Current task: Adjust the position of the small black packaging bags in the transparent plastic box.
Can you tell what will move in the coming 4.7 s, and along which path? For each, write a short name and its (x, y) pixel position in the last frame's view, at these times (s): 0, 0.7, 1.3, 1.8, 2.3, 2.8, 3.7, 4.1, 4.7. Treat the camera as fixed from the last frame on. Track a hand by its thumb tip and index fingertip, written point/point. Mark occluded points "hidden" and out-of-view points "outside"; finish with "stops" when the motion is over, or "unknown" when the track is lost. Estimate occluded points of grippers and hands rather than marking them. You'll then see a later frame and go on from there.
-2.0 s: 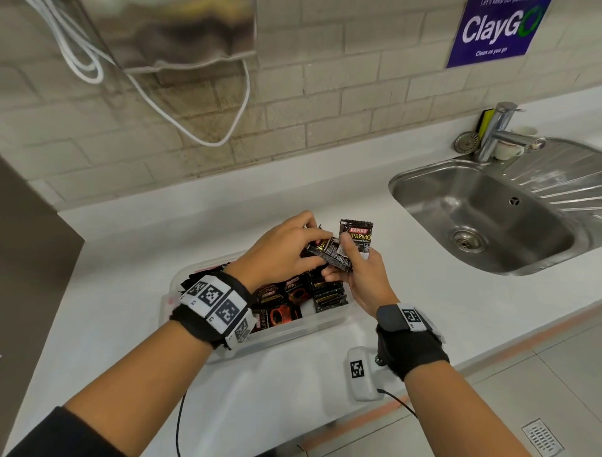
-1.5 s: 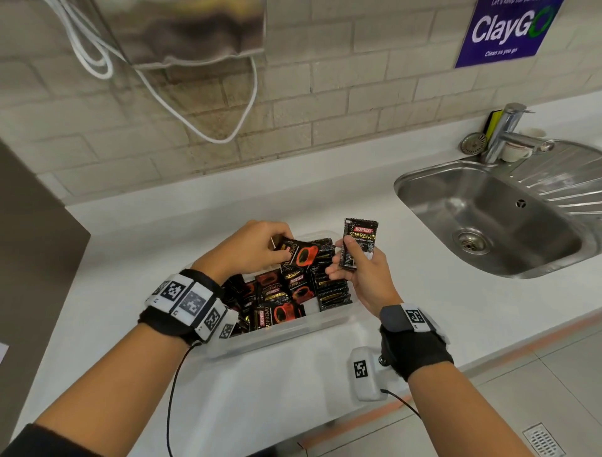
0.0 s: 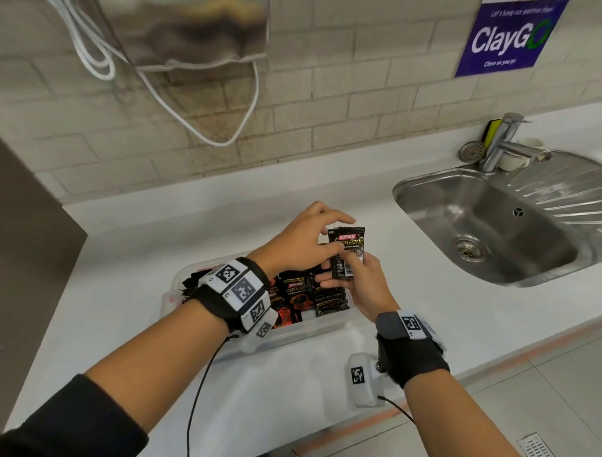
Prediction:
small stack of black coffee sachets: (347, 249) (356, 246) (356, 246) (357, 246) (355, 246) (340, 251) (318, 276) (317, 280) (309, 284)
single black coffee sachet: (345, 251) (325, 255) (302, 264) hidden hidden hidden hidden hidden hidden
left hand: (341, 244)/(354, 222) (314, 240)/(328, 235) (292, 267)/(288, 264) (295, 269)/(295, 266) (303, 283)/(299, 267) (302, 241)/(343, 217) (296, 280)/(283, 277) (295, 281)/(294, 276) (283, 303)/(289, 299)
right hand: (340, 250)/(327, 251) (349, 239)/(331, 246) (353, 240)/(335, 247) (355, 240)/(336, 246) (352, 250)/(347, 243) (346, 256)/(330, 251) (309, 278)/(309, 269) (307, 284)/(305, 269) (302, 287)/(293, 268)

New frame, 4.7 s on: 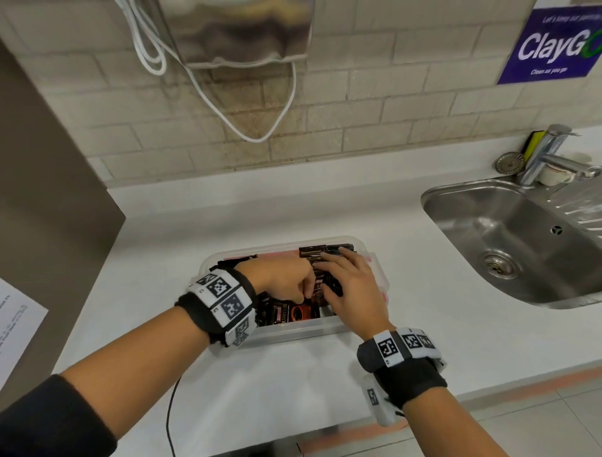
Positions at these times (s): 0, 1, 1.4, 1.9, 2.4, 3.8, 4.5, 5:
thick stack of black coffee sachets: hidden hidden hidden hidden hidden (326, 216) (358, 233) (383, 234)
left hand: (303, 297)/(309, 295) (293, 311)/(321, 313) (288, 312)/(309, 312) (283, 307)/(301, 311) (276, 308)/(296, 309) (332, 226)/(326, 211) (367, 242)/(356, 196) (367, 224)/(367, 199)
right hand: (323, 284)/(315, 264) (330, 281)/(311, 268) (329, 280)/(311, 268) (328, 280)/(314, 267) (329, 279)/(314, 267) (327, 243)/(344, 205) (358, 244)/(363, 210) (368, 237)/(372, 218)

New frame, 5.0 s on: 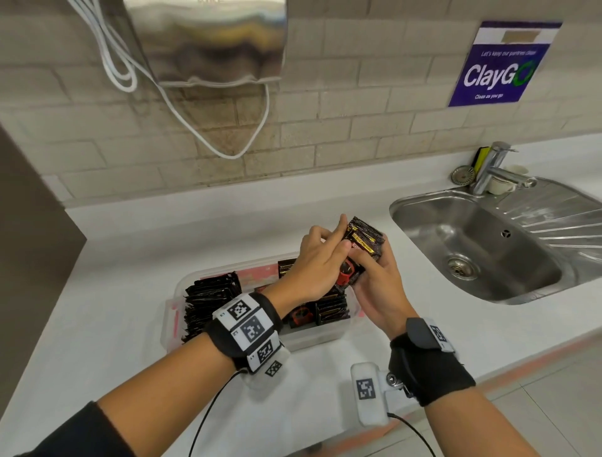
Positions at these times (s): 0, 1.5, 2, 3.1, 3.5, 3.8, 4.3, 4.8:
thick stack of black coffee sachets: (361, 246) (350, 262) (342, 268) stops
left hand: (346, 237)/(345, 213) (285, 295)/(285, 293) (298, 300)/(288, 285) (284, 271)/(283, 269) (289, 299)/(295, 298) (289, 303)/(294, 298) (315, 253)/(312, 247) (319, 261)/(319, 250)
right hand: (348, 249)/(350, 231) (334, 254)/(340, 250) (327, 264)/(337, 255) (349, 255)/(345, 255) (347, 256)/(343, 257) (343, 257)/(341, 257) (335, 257)/(339, 256) (341, 252)/(337, 253)

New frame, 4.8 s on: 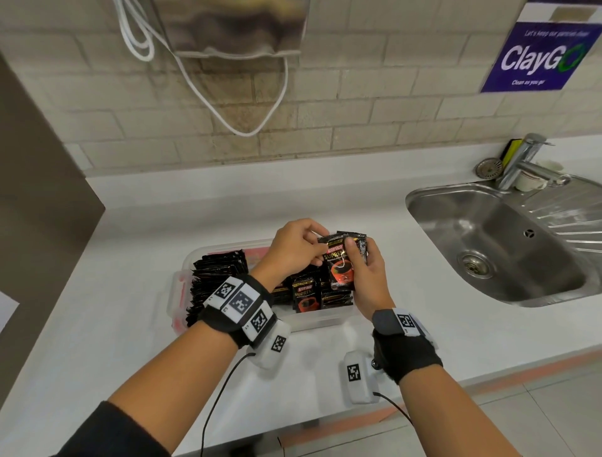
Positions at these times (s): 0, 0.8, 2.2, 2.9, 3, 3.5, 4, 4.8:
single black coffee sachet: hidden hidden hidden hidden hidden hidden (332, 254) (304, 283)
left hand: (326, 246)/(326, 234) (295, 286)/(299, 280) (318, 248)/(319, 237) (299, 288)/(298, 283) (298, 293)/(297, 286) (321, 247)/(314, 243) (325, 244)/(326, 233) (297, 290)/(300, 282)
right hand: (348, 237)/(344, 239) (357, 239)/(351, 243) (354, 242)/(349, 238) (355, 243)/(350, 241) (354, 244)/(349, 242) (347, 245)/(348, 240) (335, 248)/(344, 239) (349, 255)/(350, 238)

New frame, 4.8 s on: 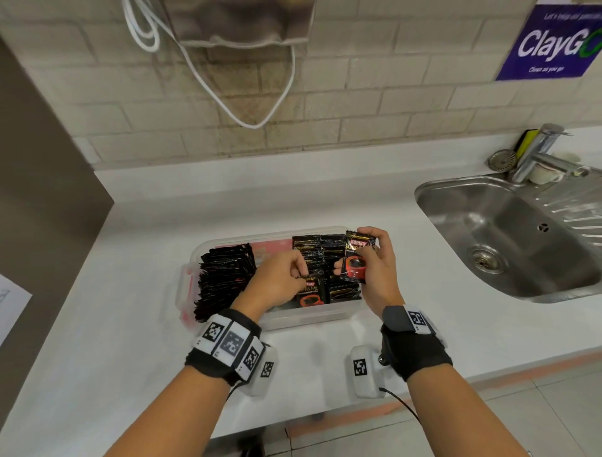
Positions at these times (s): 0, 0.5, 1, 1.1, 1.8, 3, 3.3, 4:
thick stack of black coffee sachets: (358, 256) (334, 260) (317, 290) (317, 290) hidden hidden hidden hidden
left hand: (305, 283)/(308, 276) (304, 277)/(298, 268) (287, 244)/(291, 253) (285, 241)/(290, 249) (291, 229)/(296, 242) (293, 272)/(301, 248) (287, 305)/(289, 261) (286, 287)/(289, 255)
right hand: (358, 249)/(358, 232) (334, 254)/(339, 240) (310, 296)/(312, 281) (306, 298)/(311, 284) (296, 294)/(301, 247) (297, 281)/(302, 238) stops

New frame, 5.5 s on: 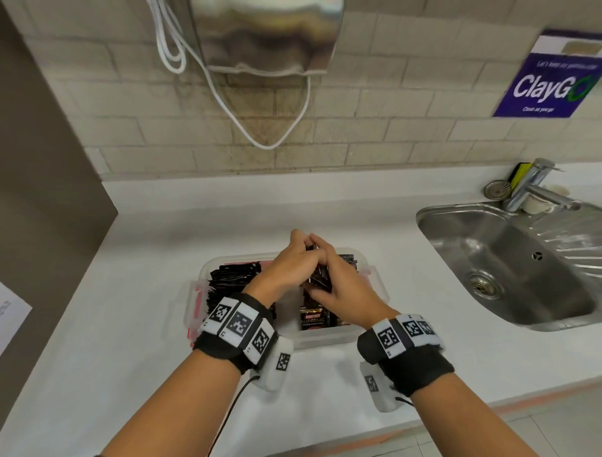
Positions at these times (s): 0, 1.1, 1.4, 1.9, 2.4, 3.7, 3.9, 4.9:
bundle of black coffee sachets: (319, 271) (366, 267) (367, 266) (366, 264) (366, 268) (376, 267) stops
left hand: (323, 255)/(315, 248) (305, 316)/(303, 303) (325, 323)/(306, 293) (315, 256)/(326, 273) (324, 253)/(314, 246) (315, 315)/(315, 311) (316, 323)/(312, 318) (360, 301)/(333, 260)
right hand: (309, 286)/(310, 236) (351, 260)/(344, 261) (351, 262)/(361, 247) (350, 260)/(361, 246) (349, 263)/(359, 252) (364, 252)/(360, 255) stops

